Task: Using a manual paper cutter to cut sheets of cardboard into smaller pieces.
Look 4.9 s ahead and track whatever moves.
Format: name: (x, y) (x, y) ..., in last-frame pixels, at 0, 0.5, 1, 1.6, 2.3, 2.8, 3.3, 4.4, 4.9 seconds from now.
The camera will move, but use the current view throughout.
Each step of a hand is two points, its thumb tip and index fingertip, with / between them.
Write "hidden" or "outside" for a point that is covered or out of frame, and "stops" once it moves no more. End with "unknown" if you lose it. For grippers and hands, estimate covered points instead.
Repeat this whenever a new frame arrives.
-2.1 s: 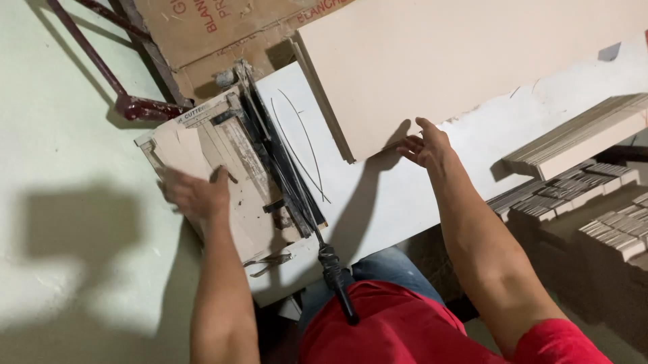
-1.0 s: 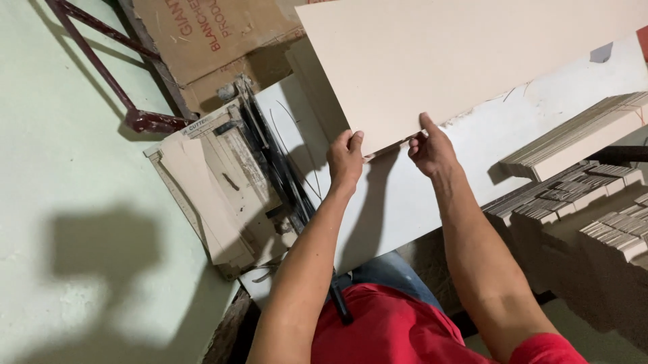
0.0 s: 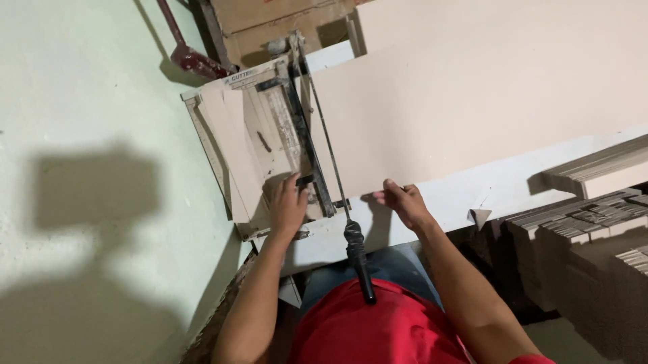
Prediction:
large beige cardboard sheet: (491, 99) (460, 100) (439, 101) (439, 101) (444, 99) (484, 104) (475, 109) (485, 108) (485, 108)
beige cardboard strip: hidden hidden hidden (321, 152) (227, 144) stops
beige cardboard strip: hidden hidden hidden hidden hidden hidden hidden (316, 135) (300, 140)
left hand: (306, 189)/(299, 173) (330, 178)/(314, 131) (327, 178)/(313, 131) (332, 183)/(334, 167) (266, 202)/(263, 197) (298, 197)/(295, 187) (334, 180)/(316, 140) (327, 183)/(313, 138) (321, 205)/(320, 204)
right hand: (384, 178)/(387, 190) (382, 174)/(378, 188) (324, 264)/(354, 217) (360, 232)/(357, 207) (342, 171)/(340, 162) (419, 180)/(421, 185) (389, 181)/(388, 182) (351, 245)/(357, 214) (375, 211)/(374, 211)

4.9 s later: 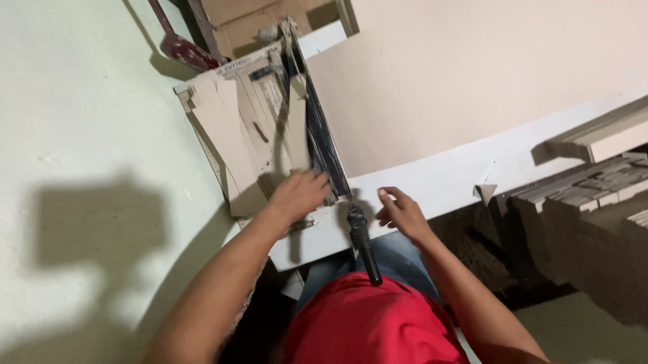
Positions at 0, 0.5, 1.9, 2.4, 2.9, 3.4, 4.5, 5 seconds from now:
beige cardboard strip: (298, 126) (226, 139) (226, 136) (226, 136) (226, 136) (226, 136) hidden hidden
beige cardboard strip: hidden hidden hidden hidden (314, 118) (295, 132) (227, 137) (227, 137)
left hand: (324, 192)/(323, 191) (259, 157)/(218, 132) (281, 156)/(244, 131) (332, 178)/(315, 129) (332, 176)/(316, 130) (320, 195)/(320, 199) (328, 170)/(308, 127) (330, 171)/(310, 124)
right hand: (379, 191)/(378, 193) (411, 146)/(411, 156) (384, 157)/(379, 174) (367, 182)/(372, 186) (361, 230)/(362, 195) (403, 165)/(411, 168) (376, 186)/(374, 182) (359, 225)/(363, 195)

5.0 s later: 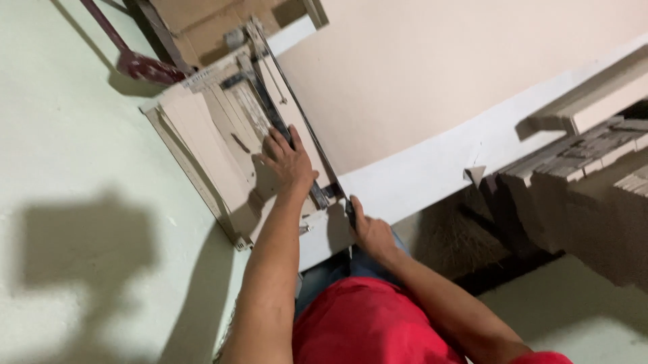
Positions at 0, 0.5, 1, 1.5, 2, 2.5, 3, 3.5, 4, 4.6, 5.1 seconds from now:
large beige cardboard sheet: (461, 59) (461, 59) (460, 60) (453, 53) (464, 52) (464, 52) (451, 65) (444, 56) (451, 53) (451, 53) (457, 65)
beige cardboard strip: (295, 119) (266, 130) (203, 148) (202, 151) (202, 151) (202, 151) hidden hidden hidden hidden hidden
beige cardboard strip: hidden hidden hidden hidden (294, 117) (279, 134) (208, 149) (203, 151) (203, 151) (203, 151) hidden
beige cardboard strip: hidden hidden hidden hidden hidden hidden hidden hidden (292, 115) (292, 121) (211, 150)
left hand: (317, 172)/(290, 126) (308, 192)/(311, 193) (275, 187)/(270, 171) (318, 174)/(293, 127) (318, 174)/(294, 127) (316, 191)/(315, 196) (284, 185)/(278, 167) (317, 176)/(291, 132) (318, 175)/(293, 129) (323, 174)/(325, 152) (263, 199)/(262, 195)
right hand: (354, 224)/(354, 193) (389, 155)/(395, 157) (384, 161)/(386, 166) (367, 186)/(365, 179) (356, 225)/(354, 191) (387, 154)/(395, 157) (384, 160)/(383, 172) (365, 182)/(363, 183) (354, 229)/(351, 194) (345, 245)/(356, 195) (404, 150)/(404, 156)

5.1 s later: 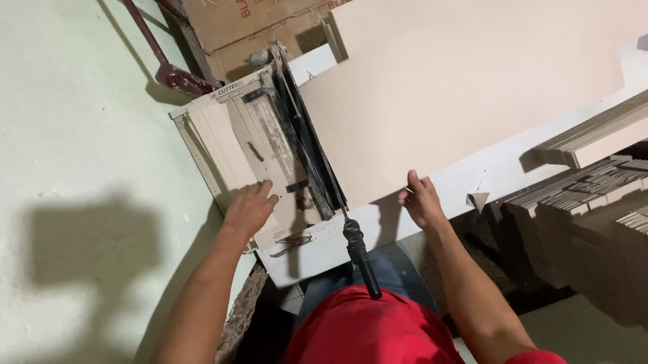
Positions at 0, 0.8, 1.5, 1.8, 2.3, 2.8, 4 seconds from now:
large beige cardboard sheet: (461, 96) (441, 90) (449, 89) (449, 89) (445, 102) (434, 93) (444, 100)
beige cardboard strip: hidden hidden (305, 134) (303, 139) (229, 156) (228, 157) hidden
left hand: (271, 206)/(271, 203) (326, 188)/(306, 145) (325, 187)/(309, 143) (331, 202)/(335, 195) (274, 199)/(275, 198) (324, 186)/(305, 145) (269, 202)/(266, 203)
right hand: (409, 171)/(408, 177) (347, 252)/(353, 209) (354, 242)/(358, 207) (371, 212)/(369, 200) (402, 176)/(405, 184) (369, 196)/(371, 202) (412, 166)/(413, 175)

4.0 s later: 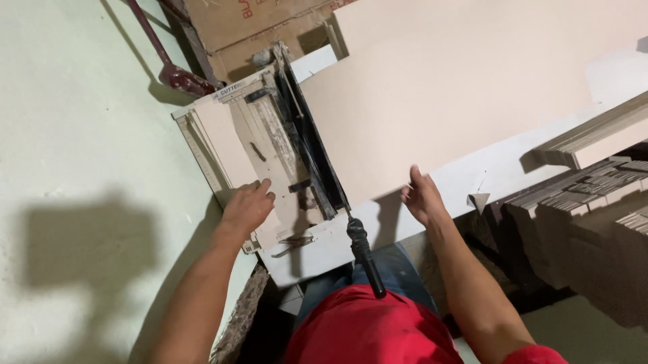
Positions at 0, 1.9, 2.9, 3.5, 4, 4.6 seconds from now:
large beige cardboard sheet: (446, 103) (433, 99) (415, 97) (425, 95) stops
beige cardboard strip: hidden (280, 152) (235, 159) (235, 159) (235, 159) hidden
beige cardboard strip: hidden hidden hidden (311, 136) (308, 133) (241, 155)
left hand: (271, 204)/(268, 204) (316, 211)/(315, 209) (333, 193)/(313, 150) (333, 192)/(315, 149) (331, 192)/(313, 148) (295, 217)/(295, 219)
right hand: (414, 168)/(414, 177) (399, 175)/(414, 178) (359, 231)/(361, 194) (359, 237)/(362, 208) (359, 237)/(361, 207) (362, 200)/(355, 184)

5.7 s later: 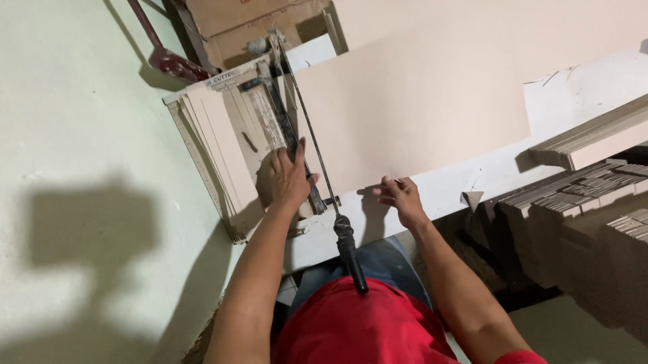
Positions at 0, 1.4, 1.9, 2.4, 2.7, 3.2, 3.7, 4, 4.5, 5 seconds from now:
large beige cardboard sheet: (407, 113) (411, 101) (413, 112) (392, 108) (397, 107) stops
beige cardboard strip: hidden (304, 132) (220, 148) (225, 148) (225, 148) (225, 148) (225, 148) hidden hidden hidden
beige cardboard strip: hidden hidden hidden hidden hidden (303, 128) (303, 135) (226, 149) (228, 158) (228, 158)
beige cardboard strip: hidden hidden hidden hidden (212, 172) (212, 172) (212, 172) (212, 172) (202, 164) (188, 166)
left hand: (318, 174)/(300, 145) (323, 178)/(320, 147) (249, 194)/(255, 193) (321, 180)/(300, 140) (319, 180)/(299, 139) (319, 180)/(300, 136) (325, 190)/(326, 194) (275, 208)/(277, 210) (226, 185)/(192, 181) (221, 194)/(188, 192)
right hand: (385, 179)/(385, 181) (335, 249)/(354, 203) (408, 167)/(408, 174) (380, 169)/(376, 177) (337, 244)/(348, 200) (351, 238)/(349, 206) (343, 242)/(350, 208) (366, 222)/(371, 205) (409, 183)/(415, 184) (398, 184)/(405, 182)

